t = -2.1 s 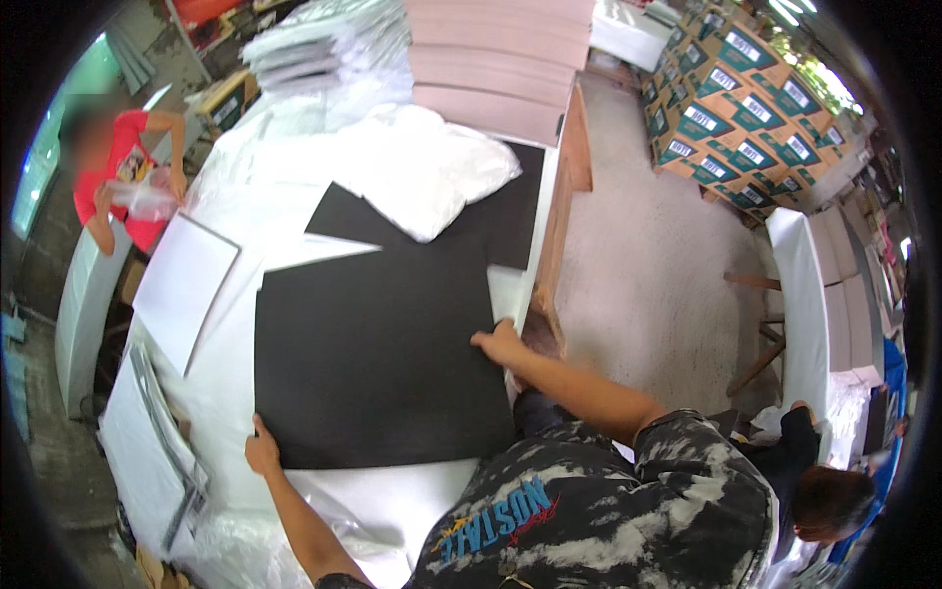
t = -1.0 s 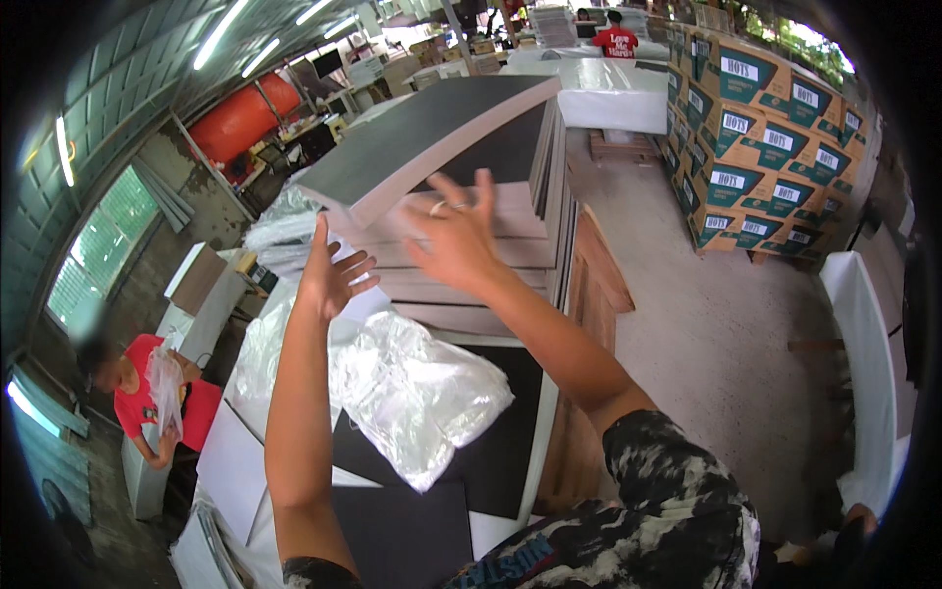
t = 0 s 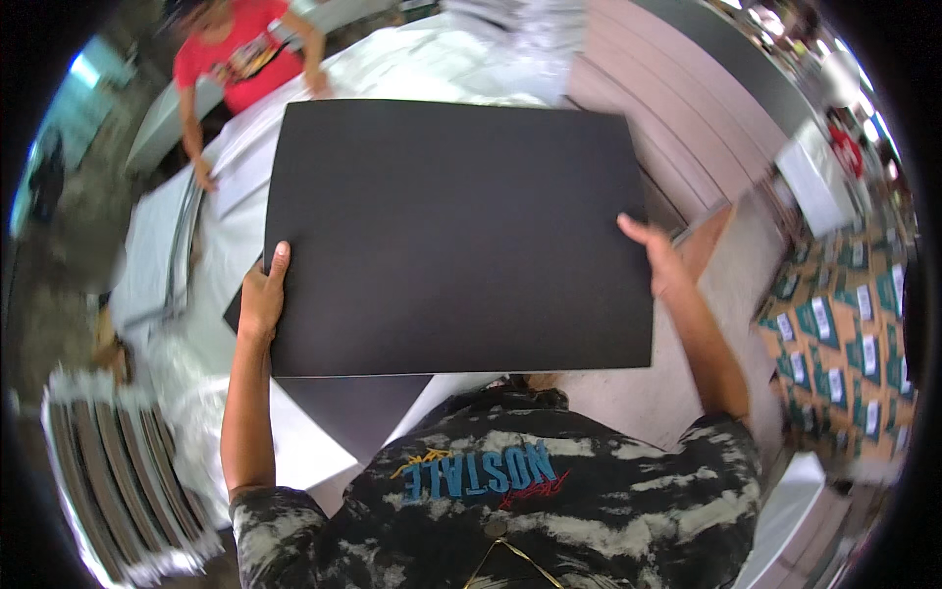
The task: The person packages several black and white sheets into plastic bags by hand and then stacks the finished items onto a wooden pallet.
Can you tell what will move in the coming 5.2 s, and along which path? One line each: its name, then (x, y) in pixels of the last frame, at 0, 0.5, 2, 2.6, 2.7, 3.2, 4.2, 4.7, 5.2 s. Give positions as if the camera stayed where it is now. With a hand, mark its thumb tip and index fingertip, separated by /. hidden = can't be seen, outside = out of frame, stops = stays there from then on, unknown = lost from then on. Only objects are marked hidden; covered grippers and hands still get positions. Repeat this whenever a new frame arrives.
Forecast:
bundle of black boards: (456, 236) (253, 318) (382, 365) (407, 375) (406, 371) (383, 377) (296, 382) (341, 385) (315, 351)
left hand: (285, 244)/(286, 268) (161, 345)/(178, 348) (275, 322)/(267, 337) (310, 271)/(315, 290) (300, 269)/(318, 287) (284, 285)/(290, 296) (177, 501)/(178, 499) (156, 521)/(144, 494) (285, 481)/(240, 351)
right hand: (635, 211)/(621, 214) (499, 306)/(503, 283) (472, 421)/(494, 413) (514, 439)/(520, 428) (520, 429)/(525, 419) (522, 415)/(534, 401) (439, 361)/(401, 203) (402, 297)/(403, 258) (378, 303)/(366, 270)

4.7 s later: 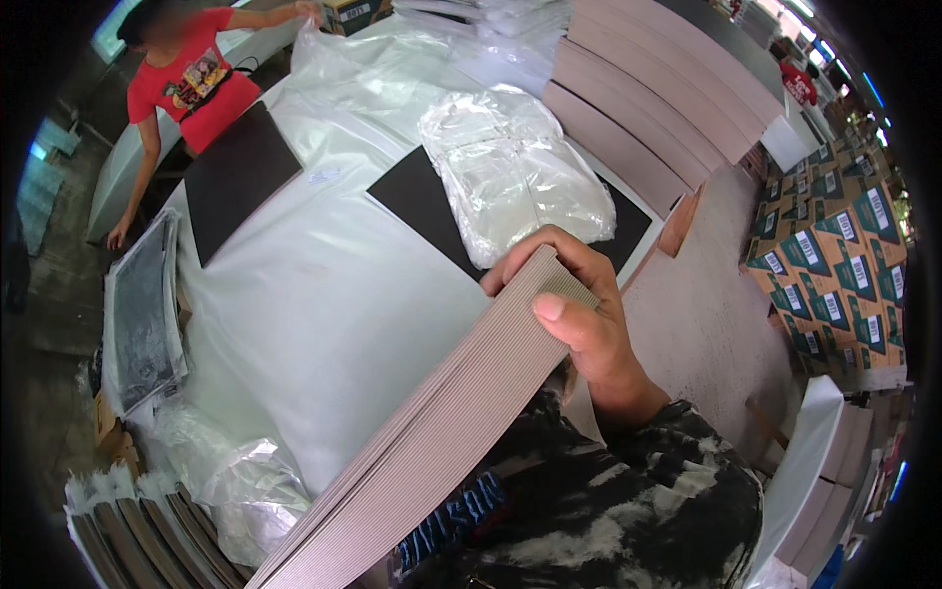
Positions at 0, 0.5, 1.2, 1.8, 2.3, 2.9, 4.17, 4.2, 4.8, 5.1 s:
bundle of black boards: (427, 420) (440, 390) (467, 383) (465, 380) (463, 380) (471, 390) stops
left hand: outside (414, 548)/(313, 416) (415, 497)/(348, 392) (399, 492)/(342, 387) (394, 489)/(345, 386) (436, 517)/(338, 381) (457, 563)/(405, 454) (457, 563)/(405, 455) (466, 571)/(395, 443) (456, 566)/(389, 444)
right hand: (536, 303)/(503, 261) (518, 316)/(466, 282) (602, 415)/(584, 282) (587, 403)/(585, 295) (581, 393)/(594, 285) (565, 374)/(575, 273) (583, 372)/(565, 280) (583, 370)/(564, 283) (551, 360)/(551, 259) (569, 363)/(549, 267)

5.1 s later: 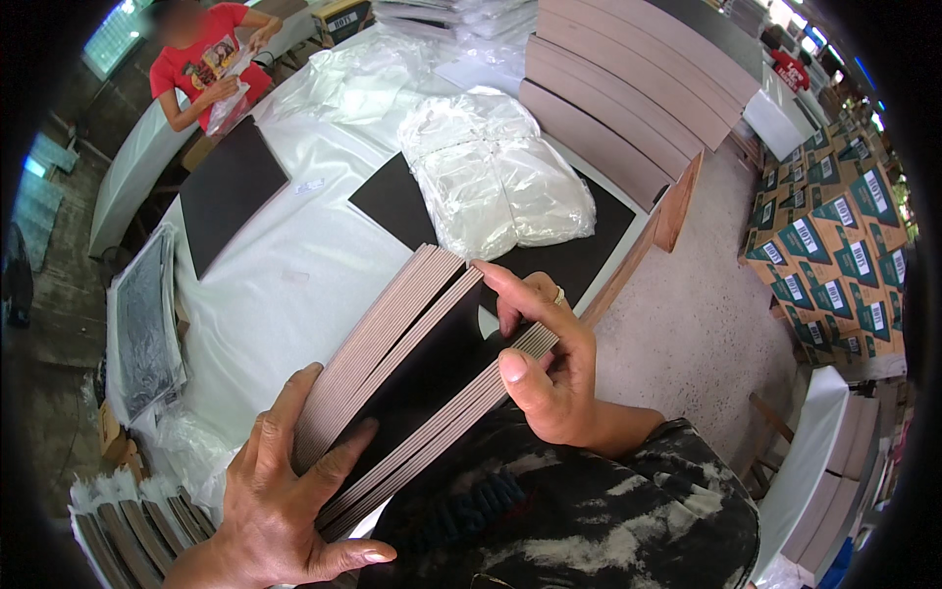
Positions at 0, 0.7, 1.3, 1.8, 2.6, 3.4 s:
left hand: (397, 557)/(345, 439) (396, 556)/(345, 404) (402, 562)/(353, 421) (401, 558)/(355, 421) (398, 564)/(348, 404) (399, 557)/(350, 405)
right hand: (500, 362)/(488, 266) (490, 367)/(508, 280) (480, 365)/(479, 258) (482, 366)/(482, 266) (488, 360)/(472, 250) (488, 362)/(476, 256)

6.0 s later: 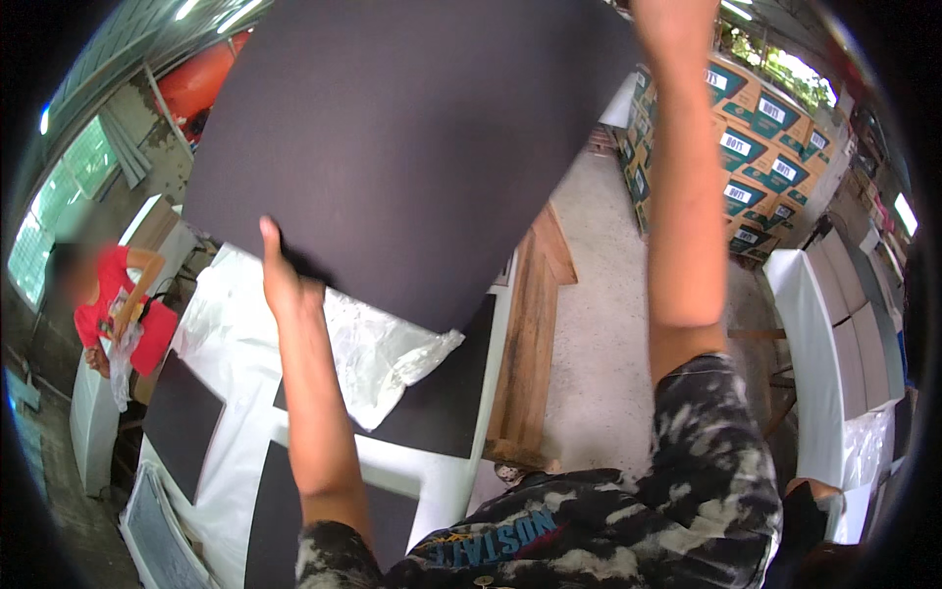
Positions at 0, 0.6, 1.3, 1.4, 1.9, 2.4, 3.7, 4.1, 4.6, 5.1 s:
bundle of black boards: (405, 147) (445, 96) hidden hidden hidden hidden hidden hidden hidden hidden
thick bundle of black boards: hidden (453, 150) (449, 100) (452, 98) (425, 97) (412, 107) (480, 107) (501, 166) (460, 223) (322, 395)
left hand: (265, 217)/(292, 210) (353, 131)/(348, 146) (354, 118)/(360, 131) (375, 109)/(380, 123) (285, 119)/(279, 141) (290, 118)/(284, 133) (381, 128)/(395, 135) (313, 243)/(318, 241) (290, 310)/(300, 296) (239, 540)/(234, 491)

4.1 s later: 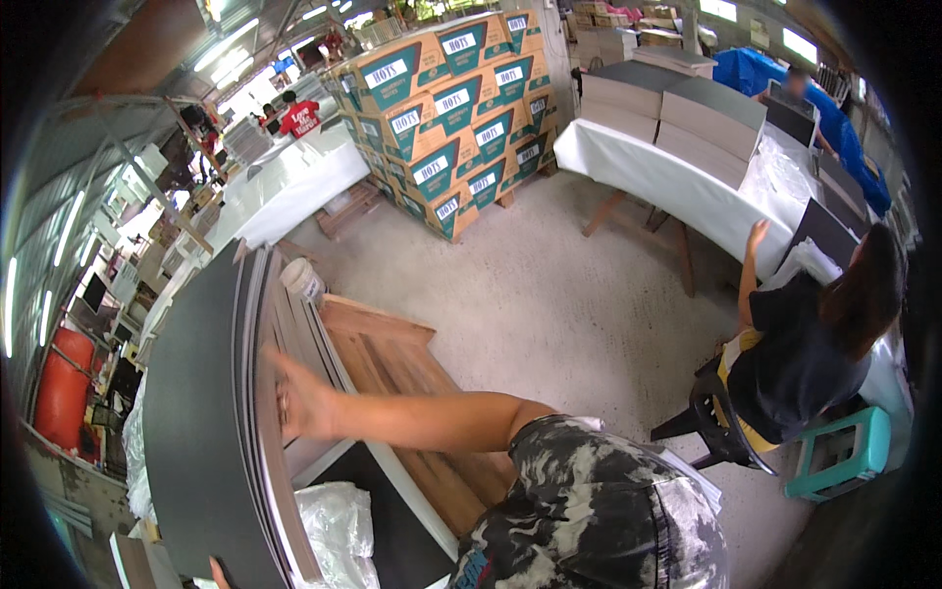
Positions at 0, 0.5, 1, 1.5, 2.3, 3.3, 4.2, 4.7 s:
thick bundle of black boards: (221, 420) (247, 474) outside outside outside outside outside outside
left hand: (202, 558)/(208, 545) outside/(237, 587) outside unknown
right hand: (271, 345)/(241, 395) (262, 332)/(265, 365) (352, 535)/(307, 514) outside outside outside outside outside

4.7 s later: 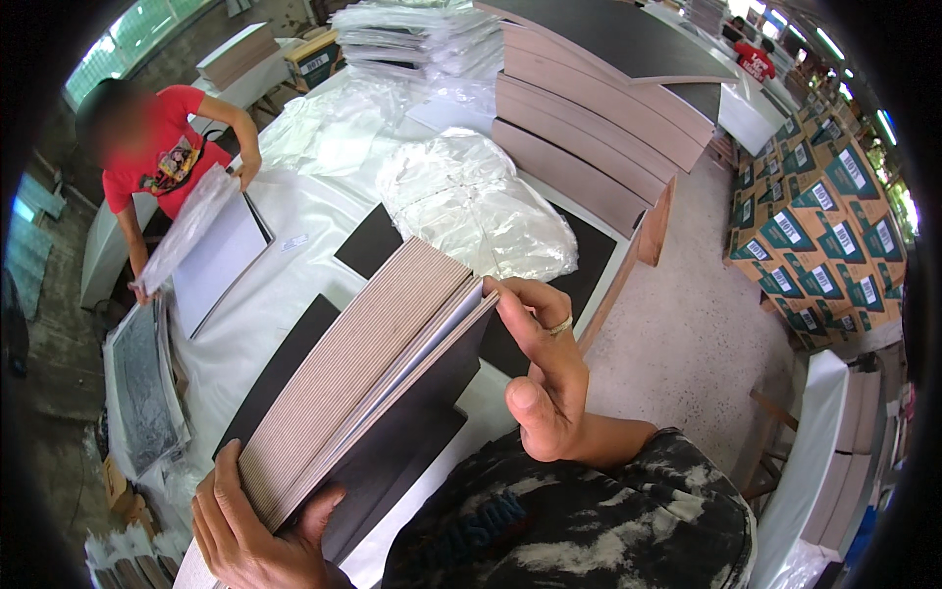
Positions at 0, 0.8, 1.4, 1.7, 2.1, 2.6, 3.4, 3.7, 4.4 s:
left hand: (346, 490)/(231, 455) (346, 489)/(231, 455) (348, 494)/(231, 456) (350, 494)/(231, 455) (359, 505)/(236, 460) (356, 500)/(235, 455) (353, 501)/(232, 454) stops
right hand: (497, 389)/(495, 291) (489, 344)/(516, 270) (490, 369)/(498, 280) (507, 368)/(524, 306) (516, 357)/(494, 246) (528, 370)/(496, 266) (525, 378)/(500, 286) (522, 371)/(495, 282) (523, 374)/(511, 280)

